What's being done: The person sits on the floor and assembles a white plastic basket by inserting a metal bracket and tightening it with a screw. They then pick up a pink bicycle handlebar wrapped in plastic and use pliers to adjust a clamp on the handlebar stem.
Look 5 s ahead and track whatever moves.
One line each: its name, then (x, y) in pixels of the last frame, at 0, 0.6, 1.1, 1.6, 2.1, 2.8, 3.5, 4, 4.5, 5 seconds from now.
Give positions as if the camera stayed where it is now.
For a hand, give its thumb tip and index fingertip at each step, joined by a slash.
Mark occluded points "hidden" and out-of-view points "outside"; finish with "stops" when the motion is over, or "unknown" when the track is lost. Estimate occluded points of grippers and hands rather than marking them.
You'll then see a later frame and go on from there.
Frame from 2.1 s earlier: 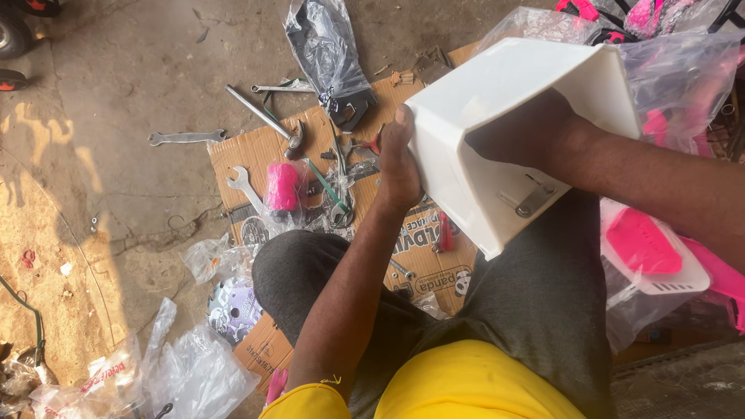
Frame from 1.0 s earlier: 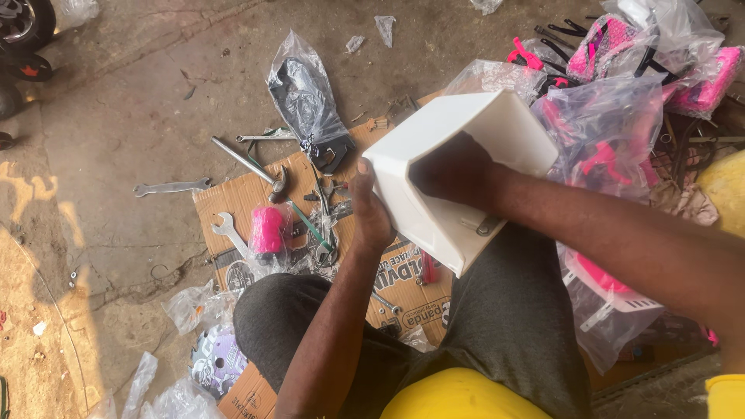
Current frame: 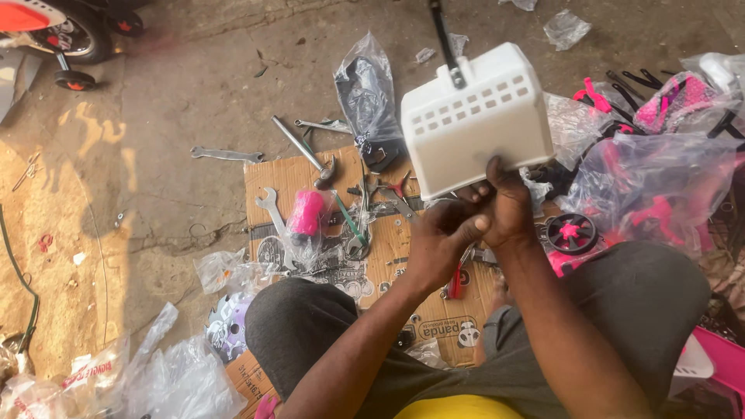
white plastic basket with bracket: (477, 122) (429, 150) (453, 151) (455, 148) (447, 153) (445, 157) (447, 155) (449, 146) (446, 158) (424, 169)
left hand: (486, 221)/(477, 216) (381, 131)/(398, 127) (415, 125)/(426, 123) (420, 124)/(431, 123) (412, 129)/(423, 127) (413, 132)/(424, 130) (418, 130)/(427, 130) (413, 122)/(426, 121) (410, 136)/(421, 135) (376, 138)/(385, 141)
right hand: (502, 158)/(488, 155) (452, 236)/(448, 235) (536, 131)/(535, 121) (509, 140)/(509, 132) (505, 146)/(505, 138) (500, 153)/(499, 144) (508, 119)/(504, 115) (505, 137)/(496, 121) (494, 138)/(486, 146) (431, 250)/(429, 248)

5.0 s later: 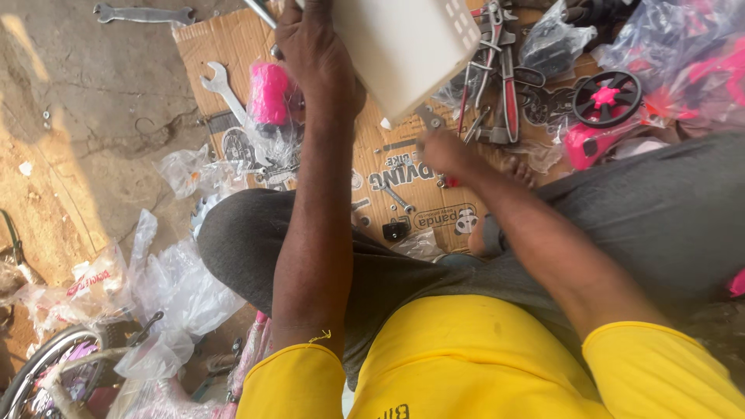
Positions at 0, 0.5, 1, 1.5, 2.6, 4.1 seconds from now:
white plastic basket with bracket: (402, 47) (404, 43) (374, 95) (385, 77) (367, 79) (376, 73)
small silver wrench: (397, 198) (414, 146) (438, 73) (419, 69) (364, 117) (381, 124)
left hand: outside (330, 15)/(356, 29) (328, 118)/(310, 133) (381, 64)/(356, 63) (358, 69)/(337, 67) (367, 70)/(342, 64)
right hand: (420, 149)/(418, 147) (400, 200)/(391, 194) (432, 78)/(425, 74) (420, 73)/(414, 82) (383, 145)/(378, 126) (398, 152)/(381, 124)

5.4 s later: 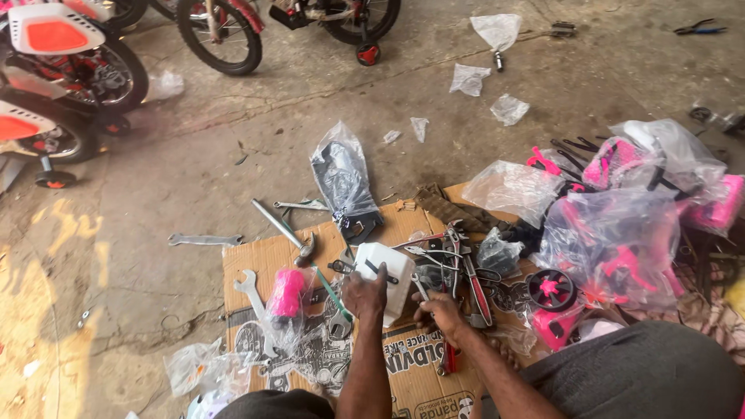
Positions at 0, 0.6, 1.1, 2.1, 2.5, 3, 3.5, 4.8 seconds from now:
small silver wrench: (421, 291) (425, 285) (407, 267) (404, 294) (418, 285) (407, 270) hidden (404, 267)
left hand: (385, 266)/(363, 279) (389, 265)/(369, 276) (387, 270)/(367, 277) (387, 267)/(365, 272) (386, 267)/(365, 275) (386, 265)/(367, 266) stops
right hand: (421, 299)/(410, 297) (420, 283)/(413, 274) (412, 261)/(404, 269) (400, 287)/(392, 295) (414, 286)/(407, 278) (401, 272)/(406, 266) (398, 265)/(404, 262) (402, 268)/(409, 260)

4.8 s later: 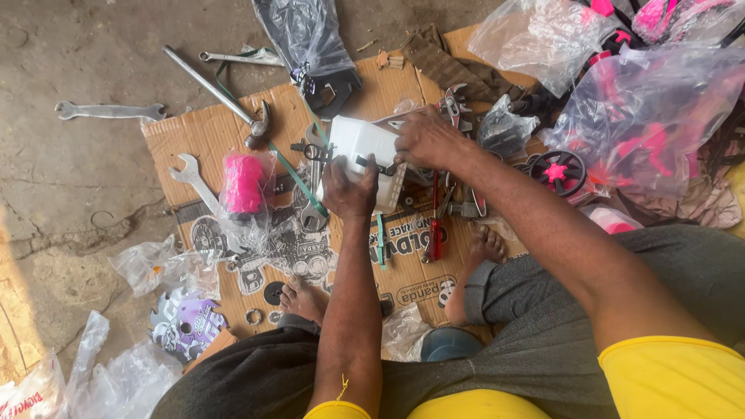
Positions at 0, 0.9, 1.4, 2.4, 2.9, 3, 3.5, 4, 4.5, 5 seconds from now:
white plastic basket with bracket: (367, 161) (375, 178) (495, 158) (447, 160) (414, 178) (410, 178) (414, 175) (420, 182) (415, 175) (414, 175)
small silver wrench: (396, 162) (454, 158) outside outside (617, 64) (626, 54) (605, 63) (622, 44) (631, 74) (726, 116)
left hand: (371, 158)/(345, 160) (361, 145)/(363, 161) (495, 99)/(475, 117) (441, 101)/(426, 118) (392, 147)/(383, 149) (389, 144)/(373, 143) (399, 140)/(390, 151) (407, 154)/(393, 162) (410, 150)/(390, 136) (416, 161)/(388, 139)
right hand: (394, 163)/(402, 153) (447, 164)/(452, 166) outside outside (606, 57)/(619, 7) (616, 43)/outside (589, 72)/(571, 46) (614, 72)/(611, 47) (623, 92)/(622, 52) (736, 114)/(715, 76)

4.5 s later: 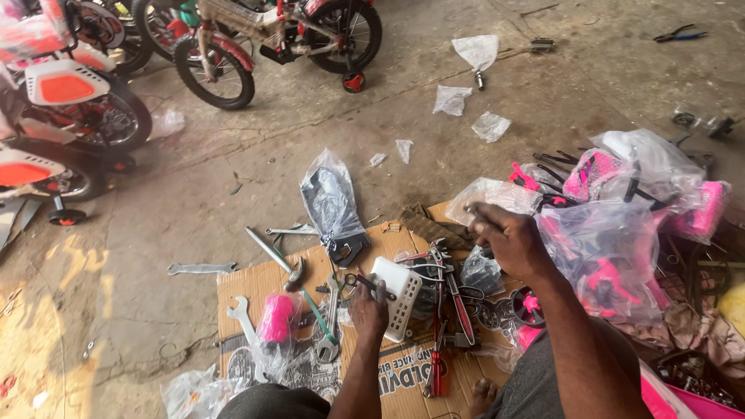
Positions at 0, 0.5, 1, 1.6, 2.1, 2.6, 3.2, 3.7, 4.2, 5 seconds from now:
small silver wrench: (481, 216) (510, 231) (488, 212) (420, 232) (450, 237) (466, 214) (489, 182) outside (597, 204) (492, 228)
left hand: (385, 278)/(373, 271) (389, 286)/(371, 272) (380, 283)/(363, 278) (378, 285)/(361, 280) (380, 288)/(361, 285) (380, 290)/(360, 288) (379, 289)/(361, 289) (381, 288)/(360, 288) (381, 289)/(362, 287) (379, 286)/(363, 280)
right hand: (478, 226)/(473, 206) (511, 229)/(495, 212) (486, 216)/(482, 200) (435, 224)/(437, 217) (463, 241)/(453, 237) (617, 194)/(605, 188) (518, 173)/(504, 174) outside outside (493, 236)/(493, 228)

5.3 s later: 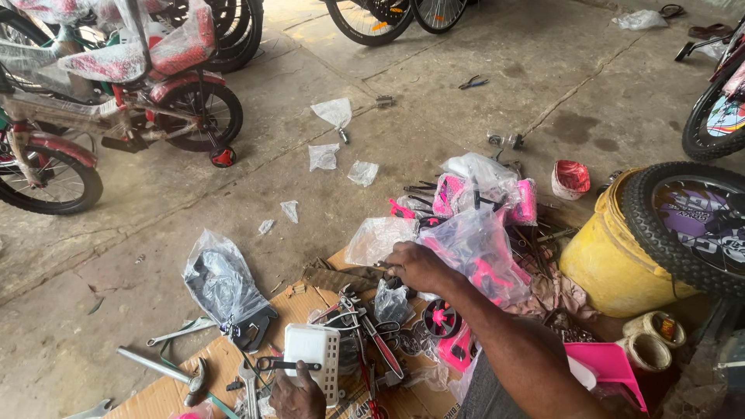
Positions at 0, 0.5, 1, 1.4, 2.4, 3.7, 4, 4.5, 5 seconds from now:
small silver wrench: (385, 267) (389, 235) (414, 217) (397, 224) (360, 274) hidden (567, 203) (432, 218) (382, 223)
right hand: (391, 274)/(388, 266) (389, 244)/(391, 241) (406, 219)/(409, 216) (396, 232)/(399, 229) (365, 265)/(360, 261) outside (500, 229)/(488, 233) (362, 266)/(362, 268) (378, 232)/(381, 227)

